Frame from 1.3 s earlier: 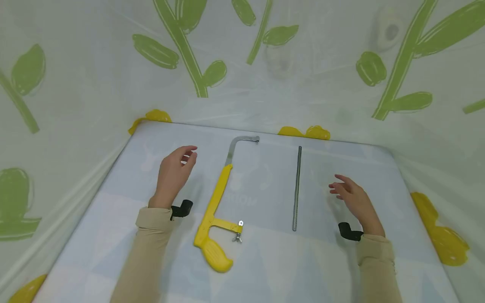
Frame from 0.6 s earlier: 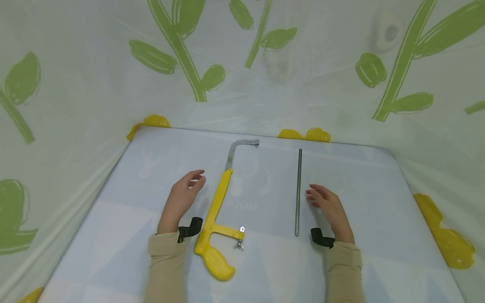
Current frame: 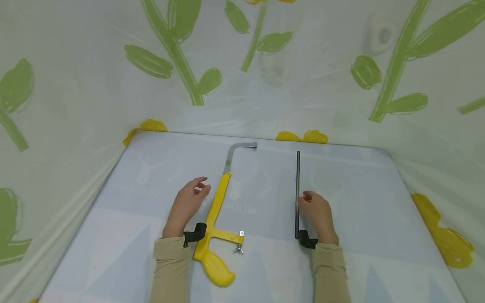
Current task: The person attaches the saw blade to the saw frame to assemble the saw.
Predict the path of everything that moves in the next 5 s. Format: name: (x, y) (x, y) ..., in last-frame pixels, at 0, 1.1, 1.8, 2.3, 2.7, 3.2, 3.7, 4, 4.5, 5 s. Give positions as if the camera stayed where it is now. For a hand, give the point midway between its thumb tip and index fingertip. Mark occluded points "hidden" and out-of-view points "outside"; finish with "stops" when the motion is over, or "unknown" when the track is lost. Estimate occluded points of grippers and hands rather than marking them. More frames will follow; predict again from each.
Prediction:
thin metal saw blade: (298, 194) (289, 190) (290, 196) (286, 191) (284, 185) (270, 183) (256, 187) stops
left hand: (207, 184) (216, 198) stops
right hand: (301, 196) (300, 205) (300, 208) (294, 204) (285, 198) (268, 195) (254, 194) stops

